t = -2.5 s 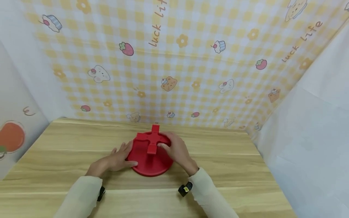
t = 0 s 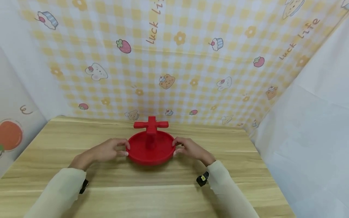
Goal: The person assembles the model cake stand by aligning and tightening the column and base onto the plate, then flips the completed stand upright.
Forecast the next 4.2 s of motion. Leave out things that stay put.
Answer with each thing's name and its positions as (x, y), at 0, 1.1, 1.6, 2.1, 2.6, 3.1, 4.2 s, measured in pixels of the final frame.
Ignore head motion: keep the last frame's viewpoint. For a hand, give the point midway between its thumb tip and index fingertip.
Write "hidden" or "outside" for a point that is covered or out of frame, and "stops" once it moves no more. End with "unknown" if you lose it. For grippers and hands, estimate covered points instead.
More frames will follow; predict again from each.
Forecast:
red plastic cake stand: (151, 144) (156, 125) (156, 125) (160, 123) (160, 126) (161, 130) (161, 139)
left hand: (125, 153) (133, 131) (133, 129) (138, 127) (135, 127) (137, 126) (139, 131)
right hand: (170, 151) (174, 132) (174, 133) (179, 128) (179, 127) (181, 128) (180, 133)

